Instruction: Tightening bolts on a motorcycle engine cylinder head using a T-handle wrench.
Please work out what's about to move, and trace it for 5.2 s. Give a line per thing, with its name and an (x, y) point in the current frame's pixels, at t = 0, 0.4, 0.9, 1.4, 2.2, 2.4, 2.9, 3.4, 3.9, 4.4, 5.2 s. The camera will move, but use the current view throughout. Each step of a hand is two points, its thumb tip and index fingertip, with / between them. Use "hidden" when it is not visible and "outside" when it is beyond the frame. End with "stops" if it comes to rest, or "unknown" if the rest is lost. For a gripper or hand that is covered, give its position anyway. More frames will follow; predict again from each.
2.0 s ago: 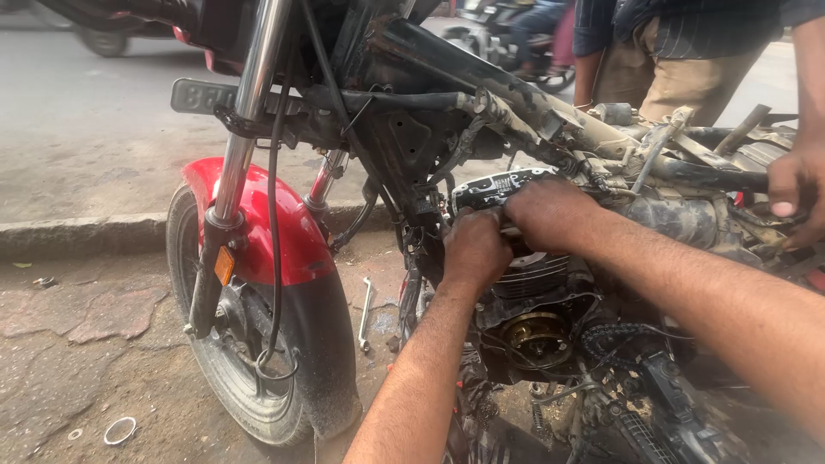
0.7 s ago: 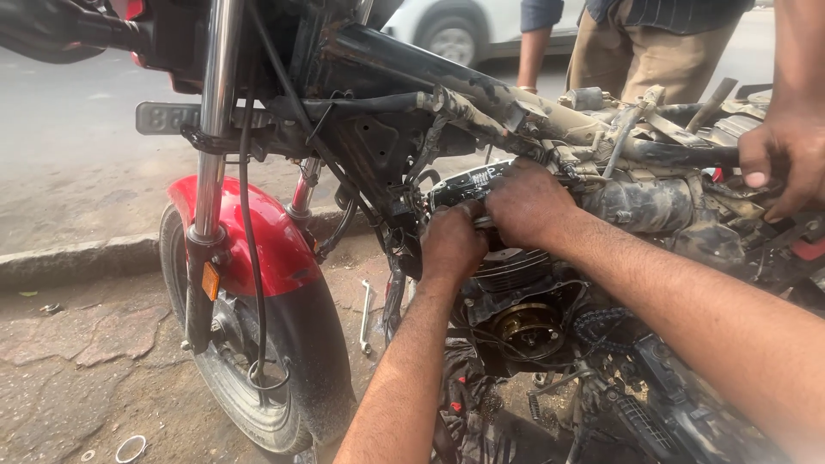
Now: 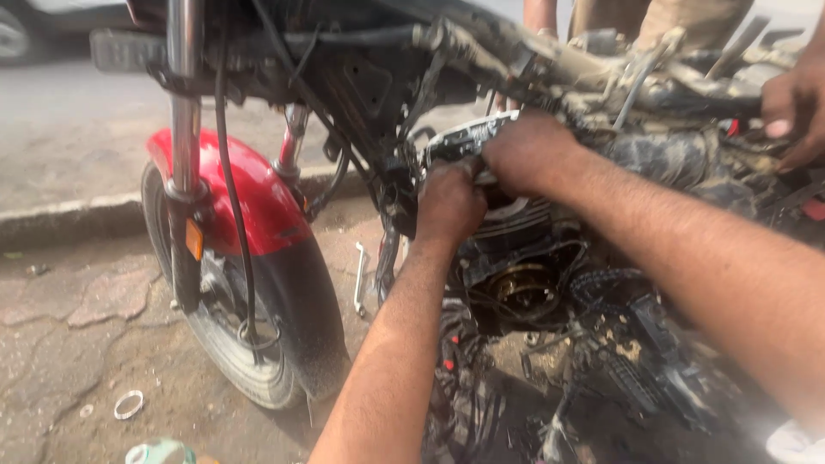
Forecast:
right hand: (513, 177)/(517, 172) (521, 177)/(520, 176) (567, 226)/(548, 213) (520, 307)/(516, 272) (507, 165)/(501, 153) (512, 160)/(514, 164) (514, 160)/(518, 155) (514, 162)/(509, 156) (514, 160)/(508, 157) (520, 182)/(525, 169) (500, 150)/(505, 151)

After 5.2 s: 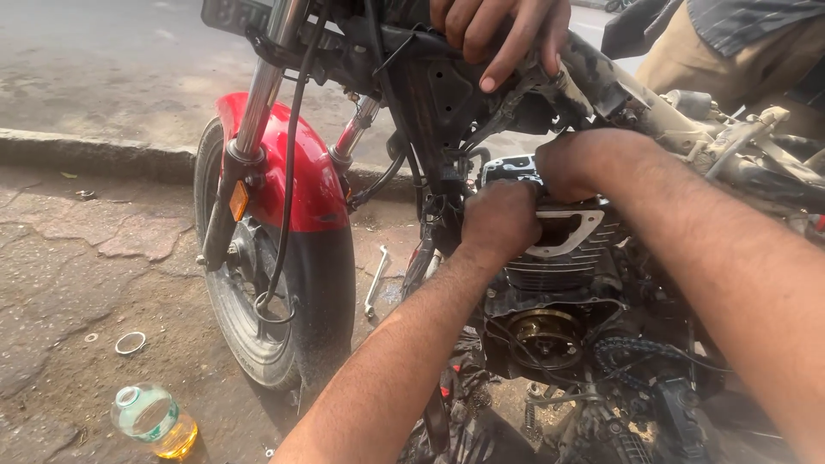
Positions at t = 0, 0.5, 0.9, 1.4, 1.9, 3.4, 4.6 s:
brass-colored flywheel rotor: (545, 335) (545, 335) (545, 335) (545, 335) (545, 335) (529, 321) hidden
left hand: (528, 217)/(536, 201) (522, 216)/(523, 202) (523, 215)/(524, 206) (519, 214)/(522, 207) (532, 218)/(526, 183) (528, 220)/(518, 186) (501, 175)/(491, 163)
right hand: (565, 189)/(568, 192) (575, 200)/(572, 200) (568, 188)/(567, 190) (578, 200)/(572, 196) (538, 364)/(601, 345) (490, 334)/(570, 329) unknown

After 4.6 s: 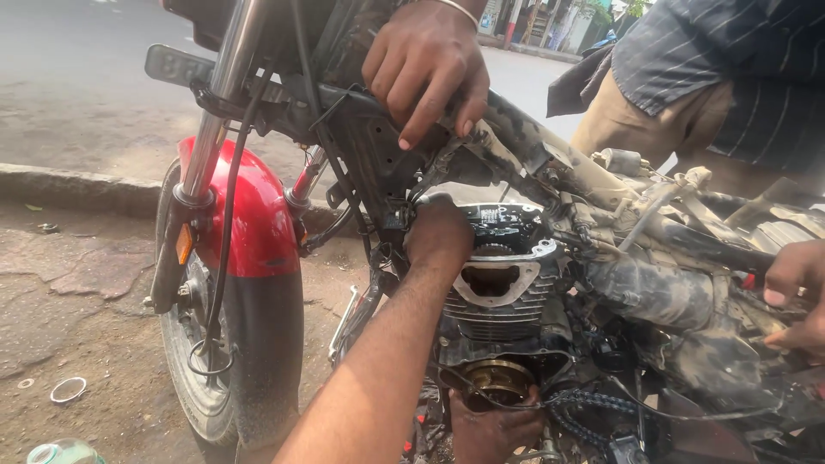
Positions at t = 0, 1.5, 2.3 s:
left hand: (453, 223)/(444, 211) (516, 232)/(508, 228) (524, 221)/(511, 211)

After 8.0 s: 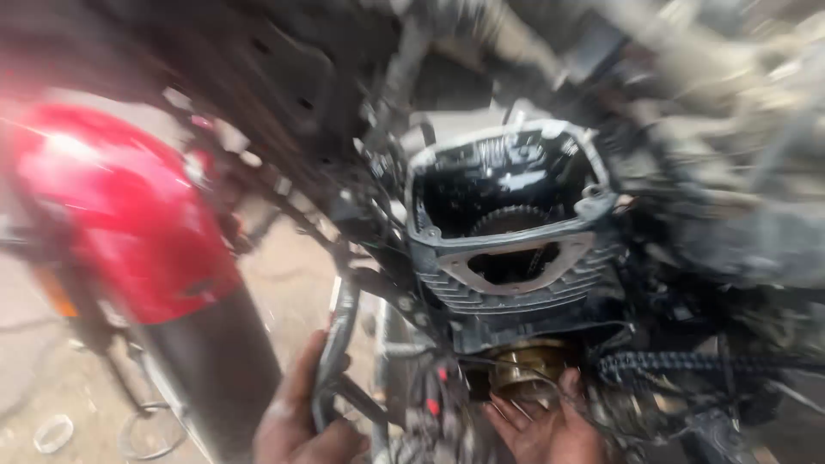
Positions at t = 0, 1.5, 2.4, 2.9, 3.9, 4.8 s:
brass-colored flywheel rotor: (528, 370) (552, 292) stops
left hand: (356, 449)/(340, 377) (403, 411)/(368, 338) (390, 407)/(355, 339) (396, 410)/(348, 337) (408, 385)/(349, 301) (404, 394)/(362, 319)
right hand: (575, 371)/(531, 374) (509, 312)/(625, 310) (506, 322)/(619, 313) (505, 322)/(619, 316) (510, 324)/(615, 313) (509, 326)/(610, 310)

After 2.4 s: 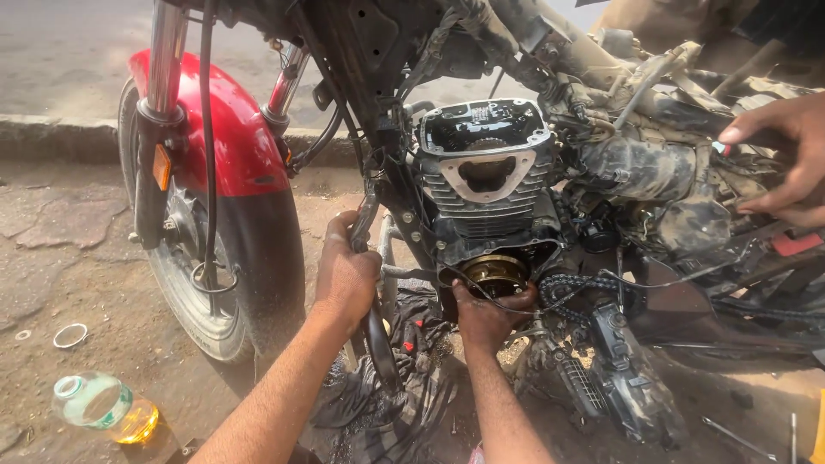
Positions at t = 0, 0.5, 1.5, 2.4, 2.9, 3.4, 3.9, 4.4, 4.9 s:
left hand: (370, 256)/(357, 216) (374, 257)/(353, 213) (384, 252)/(358, 195) (380, 256)/(363, 210) (383, 255)/(367, 219) (382, 254)/(358, 193) (385, 254)/(361, 200) (382, 250)/(362, 211) (404, 222)/(387, 161)
right hand: (456, 285)/(538, 286) (456, 286)/(538, 288) (459, 287)/(533, 279) (458, 288)/(530, 277) (459, 287)/(530, 277) (459, 287)/(531, 278) (459, 288)/(531, 277) (458, 286)/(532, 276) (455, 305)/(545, 293)

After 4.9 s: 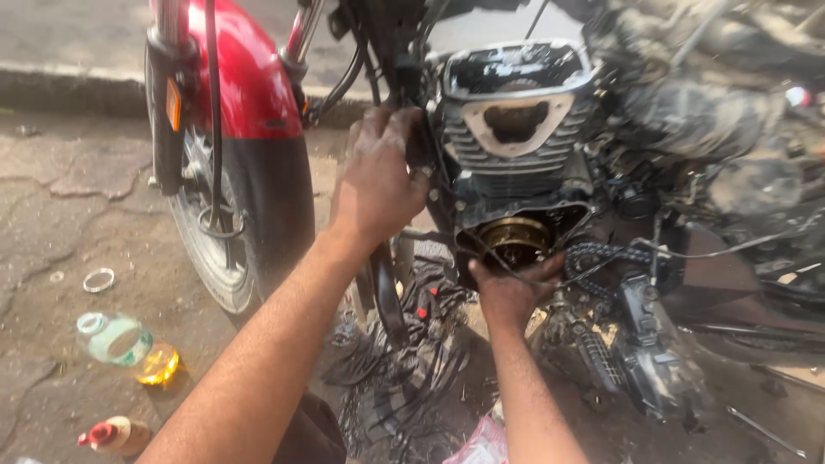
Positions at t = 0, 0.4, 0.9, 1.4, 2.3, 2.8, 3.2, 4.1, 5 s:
left hand: (417, 172)/(400, 104) (507, 130)/(496, 51) (487, 113)/(483, 100) (517, 121)/(485, 106) (501, 112)/(487, 111) (500, 118)/(485, 105) (490, 115)/(485, 107) (496, 120)/(486, 109) (497, 111)/(498, 89)
right hand: (471, 266)/(566, 256) (507, 191)/(517, 164) (532, 64)/(539, 78) (523, 62)/(529, 81) (519, 88)/(514, 64) (522, 95)/(505, 77) (519, 90)/(516, 80) (518, 98)/(520, 83) (526, 103)/(512, 93)

